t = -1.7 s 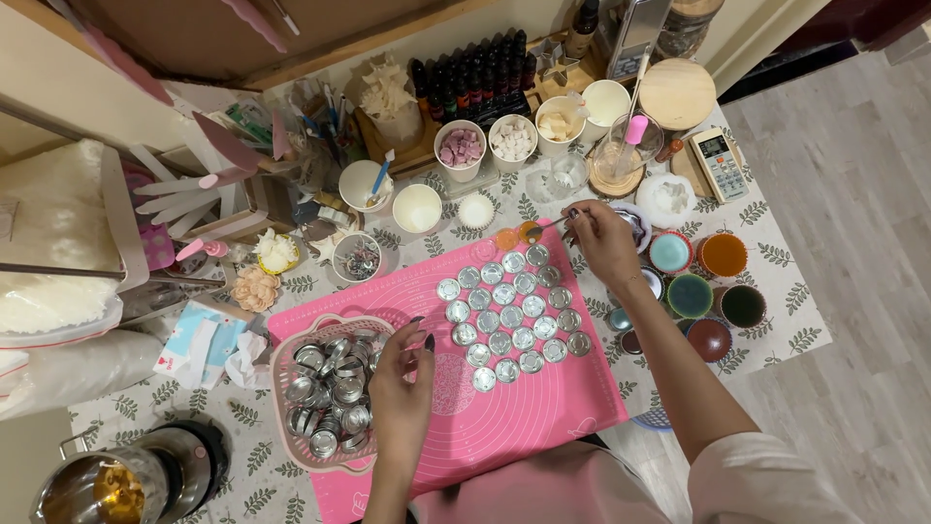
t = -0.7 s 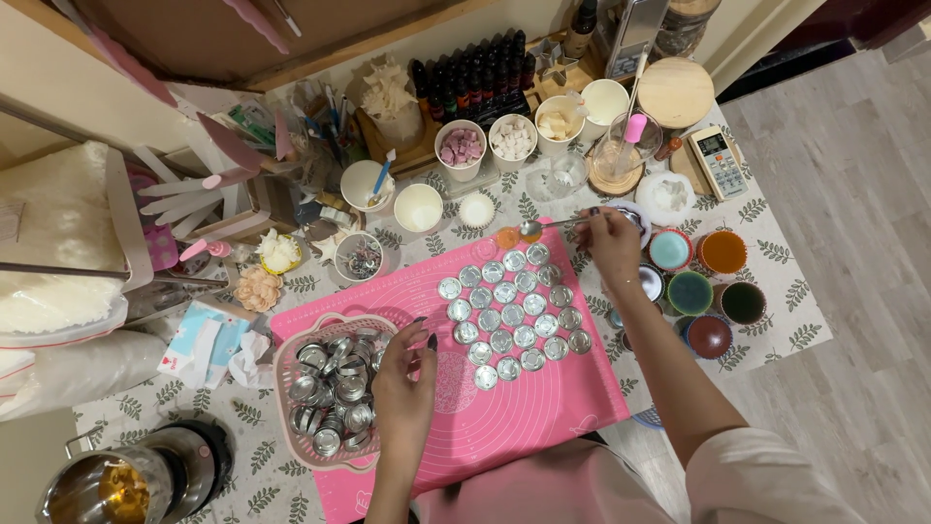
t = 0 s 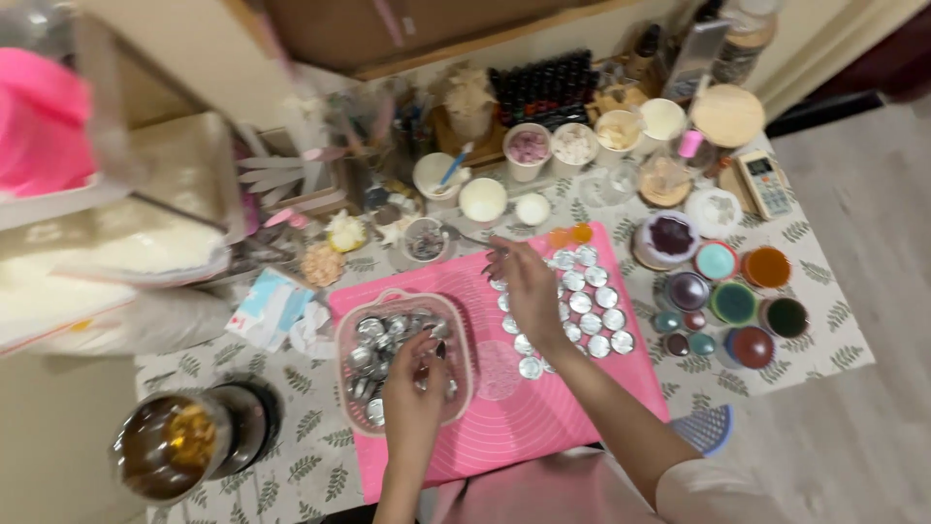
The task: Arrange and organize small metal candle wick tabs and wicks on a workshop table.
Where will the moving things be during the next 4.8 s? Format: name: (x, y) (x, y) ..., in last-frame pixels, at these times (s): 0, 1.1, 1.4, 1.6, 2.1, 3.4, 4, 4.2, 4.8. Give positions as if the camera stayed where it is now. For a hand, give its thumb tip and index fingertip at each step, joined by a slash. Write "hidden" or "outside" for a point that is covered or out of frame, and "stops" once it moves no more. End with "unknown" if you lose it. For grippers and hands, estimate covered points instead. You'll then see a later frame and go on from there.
metal spoon: (474, 240) (428, 255) (431, 245) (433, 239) (448, 236) (437, 254) (440, 252) (439, 248) (445, 243)
left hand: (436, 359)/(427, 333) (371, 396)/(360, 367) (365, 390)/(356, 364) (362, 392)/(351, 365) (315, 372)/(303, 356) (337, 364)/(325, 345) (344, 365)/(330, 346) (342, 367)/(327, 350) (349, 364)/(336, 344)
right hand: (510, 253)/(495, 240) (444, 274)/(431, 254) (448, 254)/(440, 235) (439, 244)/(429, 231) (459, 276)/(472, 241) (454, 282)/(443, 258) (458, 276)/(449, 254) (462, 283)/(451, 261) (473, 263)/(466, 246)

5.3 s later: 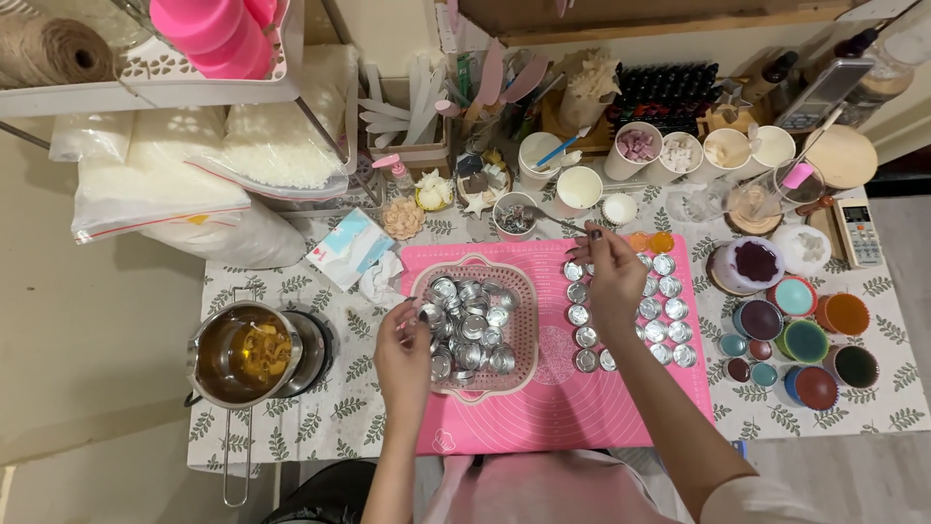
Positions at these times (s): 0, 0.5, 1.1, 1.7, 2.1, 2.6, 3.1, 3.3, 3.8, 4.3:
metal spoon: (557, 221) (620, 195) (600, 191) (595, 201) stops
aluminium tealight cup: hidden hidden hidden hidden hidden hidden hidden hidden (548, 346) (636, 410)
left hand: (421, 326)/(412, 305) (402, 333)/(388, 312) (390, 326)/(376, 309) (452, 298)/(438, 280) (488, 335)/(486, 308) (480, 340)/(475, 312) (502, 331)/(504, 308) (511, 333)/(513, 315) (550, 349)/(552, 333) (646, 415)/(645, 404)
right hand: (597, 239)/(587, 225) (660, 208)/(645, 199) (619, 196)/(632, 182) (621, 346)/(626, 326) (501, 351)/(490, 313) (497, 337)/(488, 309) (512, 314)/(506, 305) (523, 325)/(517, 313) (596, 350)/(585, 338) (717, 411)/(711, 400)

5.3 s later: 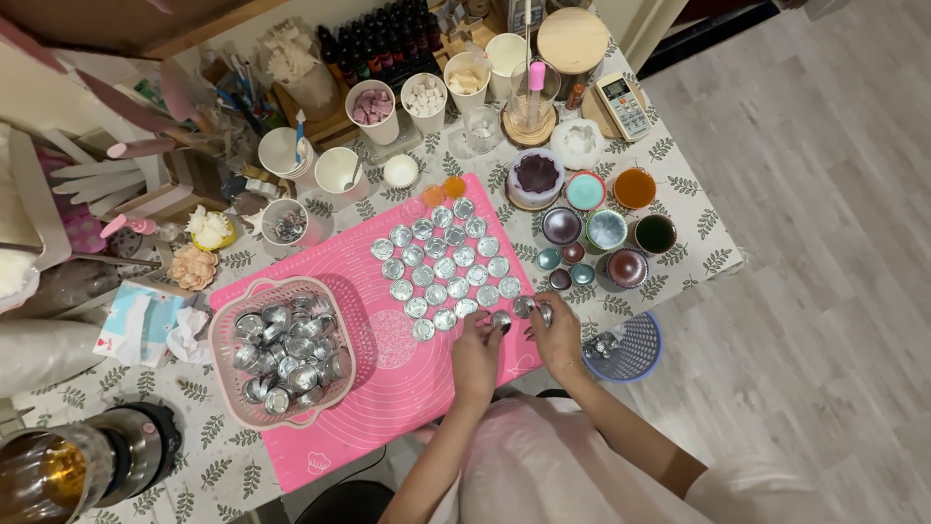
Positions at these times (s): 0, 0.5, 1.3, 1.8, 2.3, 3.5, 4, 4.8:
aluminium tealight cup: (500, 320) (521, 322) (506, 299) (501, 314) stops
aluminium tealight cup: (544, 313) (547, 310) (514, 321) (527, 324) (510, 340) (486, 329) (465, 347) (470, 329)
left hand: (498, 329)/(486, 315) (505, 322)/(492, 306) (495, 300)/(490, 286) (459, 345)/(450, 344) (459, 349)/(447, 343) (444, 358)/(441, 351) (423, 349)/(442, 350) (344, 362)/(322, 348)
right hand: (536, 310)/(539, 298) (538, 306)/(540, 295) (525, 326)/(537, 324) (516, 324)/(513, 329) (505, 353)/(507, 339) (480, 348)/(485, 317) (477, 346)/(461, 351) (468, 354)/(458, 358)

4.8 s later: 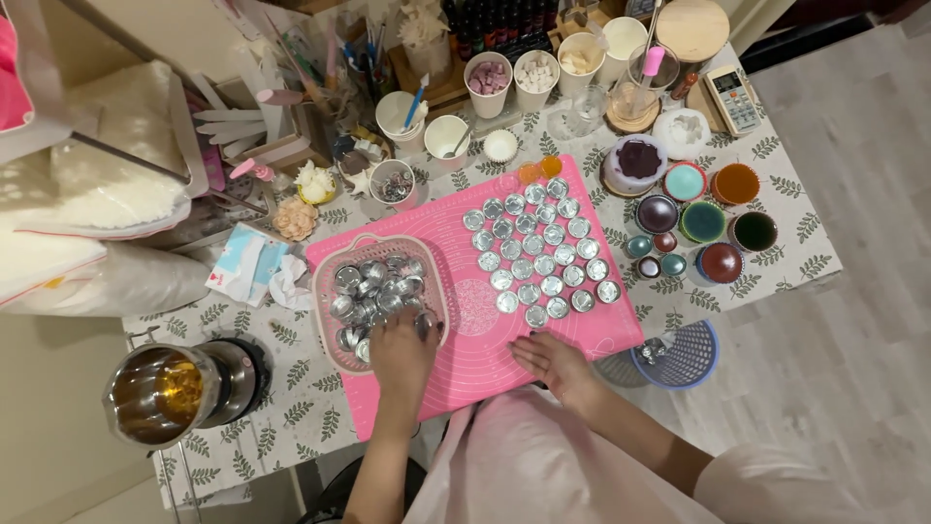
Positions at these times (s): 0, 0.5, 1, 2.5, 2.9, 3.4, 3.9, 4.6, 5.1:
aluminium tealight cup: (425, 320) (420, 316) (492, 344) (501, 323) stops
aluminium tealight cup: hidden hidden hidden hidden hidden hidden hidden (571, 332) (595, 327)
aluminium tealight cup: hidden hidden hidden hidden hidden hidden hidden (517, 346) (567, 339)
left hand: (431, 325)/(412, 308) (420, 324)/(407, 311) (497, 356)/(478, 314) (516, 350)/(487, 322) (392, 327)/(379, 307) (381, 341)/(372, 317) (349, 312)/(344, 290) (513, 351)/(520, 341) (567, 351)/(569, 319)
right hand: (540, 336)/(528, 339) (472, 331)/(465, 329) (507, 343)/(497, 333) (540, 342)/(527, 338) (485, 348)/(482, 330) (393, 357)/(396, 320) (399, 311)/(390, 296) (582, 336)/(579, 325) (613, 329)/(619, 316)

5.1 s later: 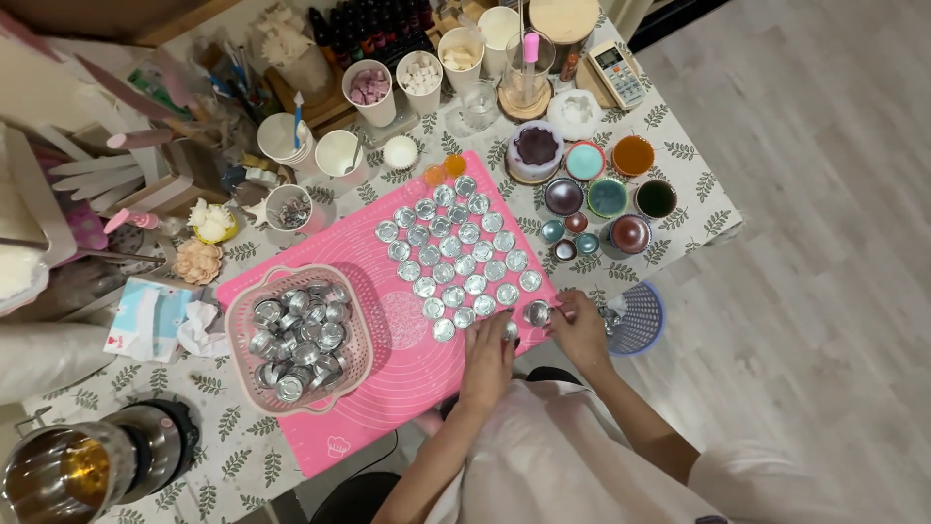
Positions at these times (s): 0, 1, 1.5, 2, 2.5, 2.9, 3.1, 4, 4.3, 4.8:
aluminium tealight cup: hidden hidden hidden (496, 350) (491, 328) stops
aluminium tealight cup: (509, 332) (510, 329) (510, 327) (471, 362) (457, 364) (467, 352) (468, 348) (466, 345) (476, 334) (476, 334)
left hand: (511, 343)/(507, 312) (538, 335)/(525, 299) (515, 341)/(499, 313) (479, 375)/(465, 346) (464, 376)/(448, 361) (477, 363)/(459, 353) (472, 359)/(461, 354) (451, 381)/(420, 366) (462, 375)/(434, 354) (471, 372)/(442, 352)
right hand: (554, 312)/(558, 299) (547, 309)/(541, 299) (539, 312)/(536, 308) (503, 348)/(502, 347) (516, 333)/(521, 338) (545, 316)/(558, 312) (547, 317)/(556, 313) (461, 357)/(467, 349) (490, 359)/(483, 362) (500, 346)/(494, 351)

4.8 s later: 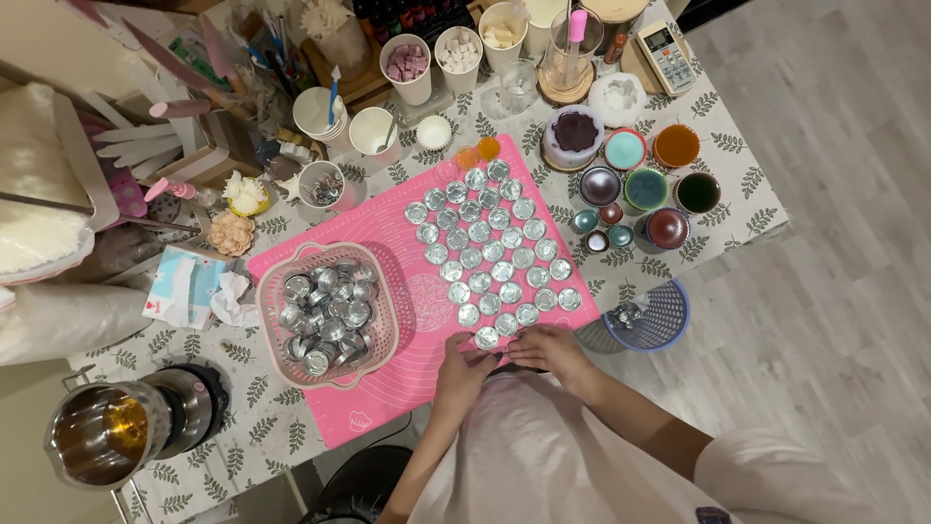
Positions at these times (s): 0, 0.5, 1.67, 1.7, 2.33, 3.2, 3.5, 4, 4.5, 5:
aluminium tealight cup: (569, 300) (569, 300) (566, 289) (566, 289) (564, 291) (543, 288) stops
left hand: (495, 358)/(467, 336) (503, 370)/(482, 360) (444, 324)/(440, 302) (445, 324)/(440, 301) (449, 324)/(435, 303) (330, 332)/(329, 291) (313, 333)/(314, 309) (296, 319)/(298, 307) (323, 306)/(330, 299) (304, 267)/(304, 253)
right hand: (526, 334)/(518, 338) (567, 323)/(557, 328) (580, 297)/(575, 277) (581, 297)/(576, 276) (577, 297)/(571, 272) (351, 346)/(340, 302) (351, 328)/(345, 311) (333, 345)/(337, 331) (337, 311)/(331, 294) (383, 322)/(380, 292)

